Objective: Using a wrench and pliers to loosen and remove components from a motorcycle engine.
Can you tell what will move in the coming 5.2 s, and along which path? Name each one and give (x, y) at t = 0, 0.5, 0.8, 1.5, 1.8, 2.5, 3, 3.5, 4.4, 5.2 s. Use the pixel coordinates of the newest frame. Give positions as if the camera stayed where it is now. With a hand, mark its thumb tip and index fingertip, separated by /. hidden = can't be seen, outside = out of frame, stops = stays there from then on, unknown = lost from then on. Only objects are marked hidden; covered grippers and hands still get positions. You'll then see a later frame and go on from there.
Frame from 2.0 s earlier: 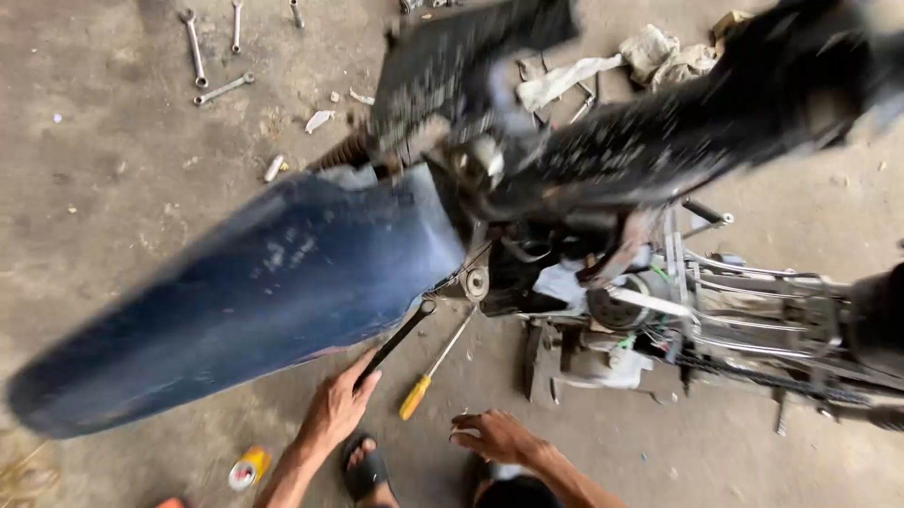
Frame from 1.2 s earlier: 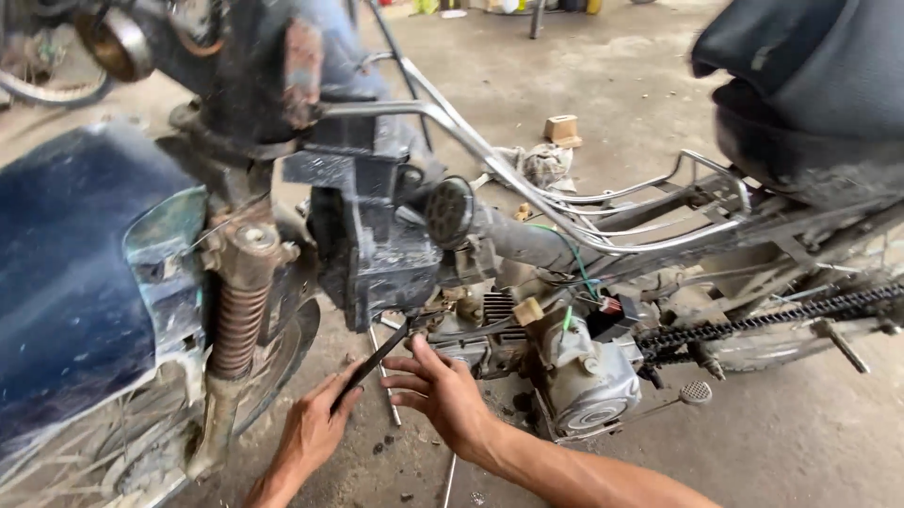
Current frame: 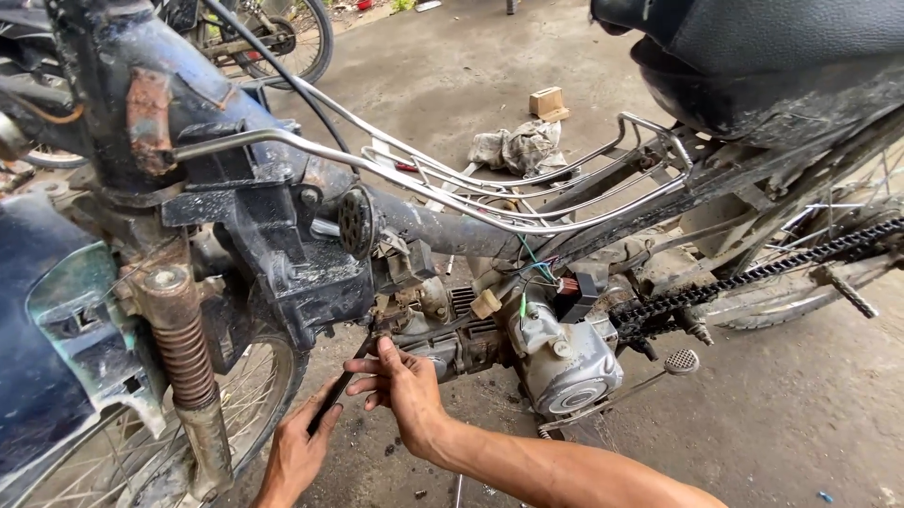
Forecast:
long double-ended ring wrench: (340, 385) (344, 388) (337, 398) (323, 397) (315, 400) (322, 405) (312, 416) (323, 411) (323, 416) (329, 421)
left hand: (337, 412)/(328, 376) (347, 406)/(340, 375) (343, 414)/(338, 378) (325, 407)/(334, 390) (317, 406)/(329, 390) (322, 406)/(330, 394) (314, 413)/(322, 401) (323, 412)/(332, 399) (320, 421)/(327, 407) (328, 424)/(334, 412)
right hand: (383, 337)/(364, 356) (385, 342)/(367, 358) (382, 345)/(365, 364) (373, 349)/(365, 355) (358, 345)/(352, 398) (381, 350)/(356, 359) (373, 356)/(350, 355) (374, 357)/(353, 356) (370, 361)/(348, 366) (373, 362)/(347, 363)

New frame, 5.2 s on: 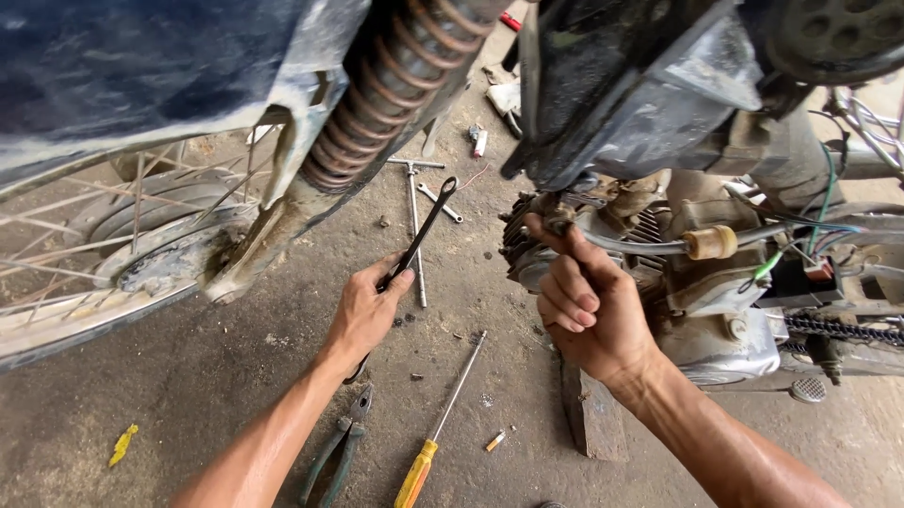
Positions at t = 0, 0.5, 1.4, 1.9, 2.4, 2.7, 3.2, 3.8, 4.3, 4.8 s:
long double-ended ring wrench: (400, 267) (384, 299) (333, 343) (337, 340) (331, 346) (335, 345) (345, 328) (367, 303) (345, 317) (345, 317)
left hand: (403, 270)/(403, 258) (384, 311)/(382, 302) (327, 350)/(325, 337) (337, 349)/(334, 330) (336, 353)/(332, 334) (341, 350)/(336, 332) (356, 334)/(349, 313) (384, 311)/(377, 292) (569, 256)/(531, 178) (570, 244)/(545, 168)
right hand: (575, 234)/(526, 217) (569, 229)/(525, 211) (553, 223)/(514, 203) (569, 234)/(528, 225) (583, 235)/(538, 232) (586, 234)/(535, 226) (580, 233)/(533, 227) (571, 227)/(525, 219) (596, 222)/(552, 239) (620, 250)/(620, 263)

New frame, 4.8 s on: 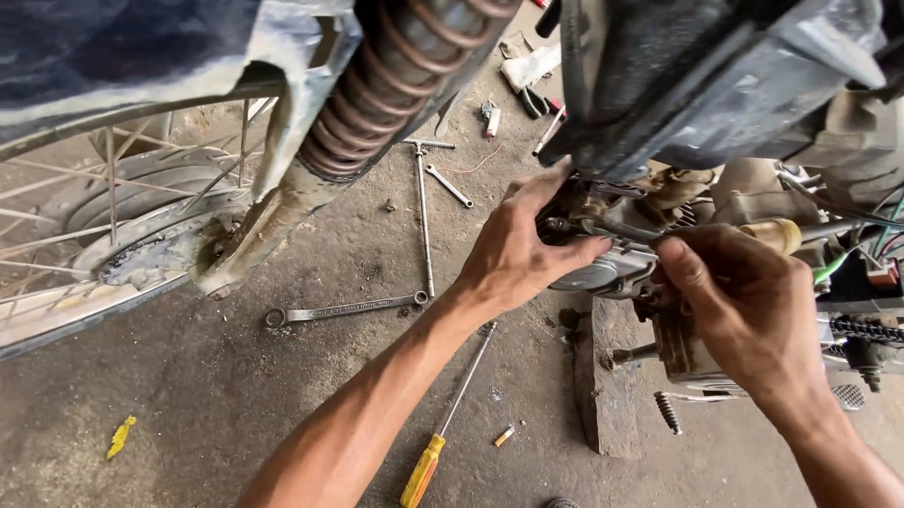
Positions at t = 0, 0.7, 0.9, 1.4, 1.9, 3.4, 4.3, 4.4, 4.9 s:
left hand: (603, 249)/(574, 159) (606, 242)/(594, 185) (617, 244)/(572, 169) (619, 237)/(606, 164) (593, 213)/(606, 172) (564, 248)/(544, 188) (630, 259)/(611, 206) (644, 257)/(614, 197) (638, 257)/(550, 177)
right hand: (661, 257)/(658, 270) (581, 328)/(646, 314) (592, 318)/(632, 304) (628, 209)/(582, 190) (625, 202)/(587, 205) (631, 278)/(612, 226) (632, 271)/(633, 204) (626, 273)/(633, 200) (618, 278)/(634, 201)

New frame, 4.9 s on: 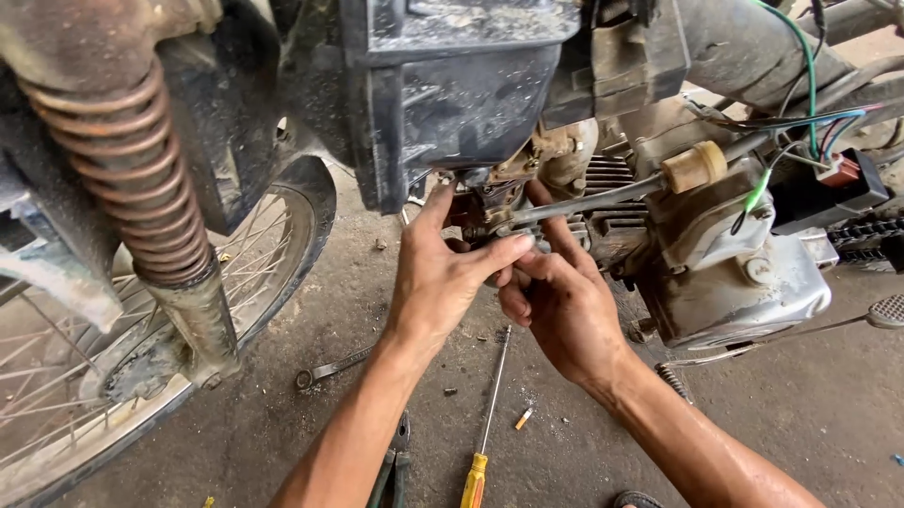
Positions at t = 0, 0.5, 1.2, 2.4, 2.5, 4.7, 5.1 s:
long double-ended ring wrench: (347, 363) (347, 363) (347, 363) (347, 363) (347, 363) hidden (405, 280)
left hand: (529, 241)/(448, 183) (537, 236)/(480, 183) (530, 232)/(487, 185) (485, 249)/(484, 201) (479, 245)/(481, 199) (297, 375)/(303, 333) (383, 304)/(380, 266)
right hand: (526, 265)/(531, 180) (535, 263)/(528, 181) (528, 247)/(529, 177) (500, 222)/(475, 219) (499, 220)/(482, 239) (469, 223)/(465, 242) (493, 230)/(474, 233)

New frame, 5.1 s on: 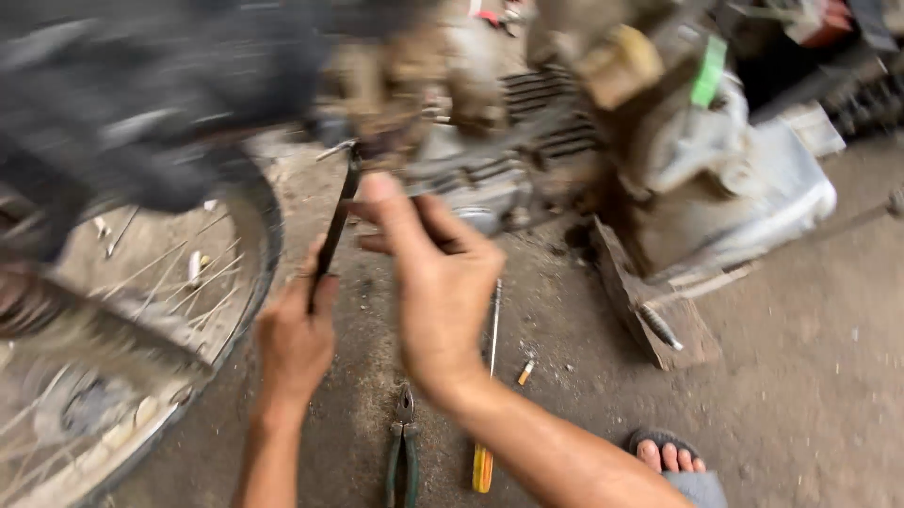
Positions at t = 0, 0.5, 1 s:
long double-ended ring wrench: (325, 258) (307, 381) (239, 435)
left hand: (331, 284)/(321, 244) (377, 387)/(361, 363) unknown
right hand: (377, 185)/(363, 192) (333, 202)/(358, 180) (351, 350)/(351, 331)

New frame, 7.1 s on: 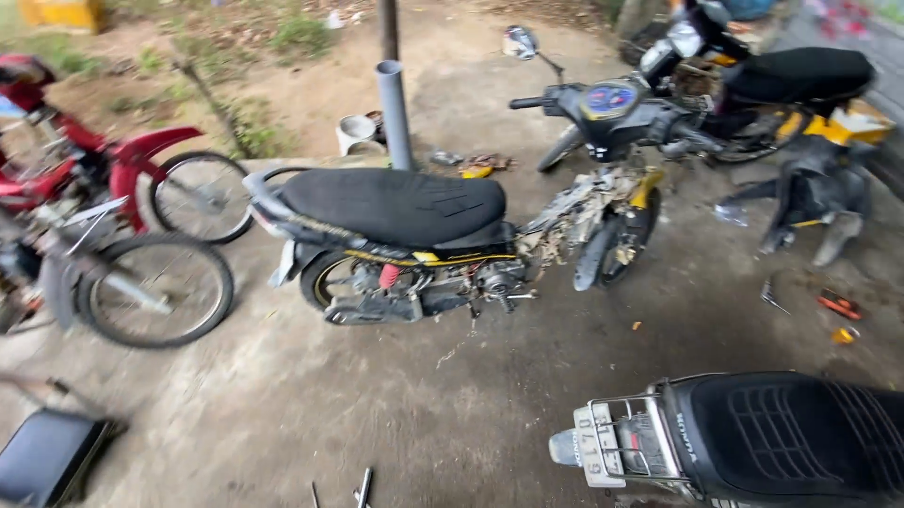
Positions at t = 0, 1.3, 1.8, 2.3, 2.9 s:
open-ended steel wrench: hidden hidden (806, 268) (891, 324) outside

